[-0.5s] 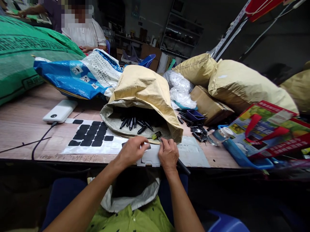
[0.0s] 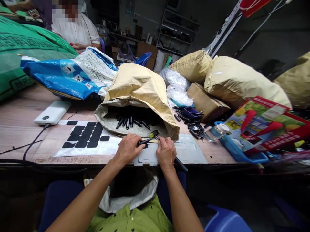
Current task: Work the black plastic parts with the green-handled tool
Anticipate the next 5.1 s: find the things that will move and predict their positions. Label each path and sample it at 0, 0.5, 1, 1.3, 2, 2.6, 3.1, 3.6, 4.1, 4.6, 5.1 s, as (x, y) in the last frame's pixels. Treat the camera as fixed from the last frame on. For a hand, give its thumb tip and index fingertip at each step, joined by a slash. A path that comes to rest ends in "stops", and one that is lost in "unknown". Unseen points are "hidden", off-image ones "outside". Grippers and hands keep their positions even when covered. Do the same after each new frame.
small hammer with yellow-green tip: (157, 137) (156, 142) (150, 145) (154, 140) (155, 137) (156, 137) (156, 137) (156, 136) (156, 137) (157, 140) (150, 144)
black plastic pen-shaped part: (144, 142) (141, 144) (141, 145) (142, 143) (142, 139) (147, 173) hidden hidden hidden hidden hidden
left hand: (143, 143)/(142, 141) (144, 147)/(142, 145) (144, 147)/(142, 145) (143, 144)/(143, 143) (138, 138)/(142, 137) (142, 175)/(147, 172) (136, 184)/(138, 184) (122, 122)/(119, 122) (142, 146)/(142, 143) stops
right hand: (160, 141)/(158, 137) (161, 147)/(157, 140) (156, 151)/(151, 143) (159, 145)/(155, 138) (160, 143)/(157, 137) (160, 143)/(157, 137) (160, 143)/(157, 137) (160, 143)/(158, 137) (160, 143)/(158, 137) (161, 145)/(158, 137) (155, 150)/(150, 142)

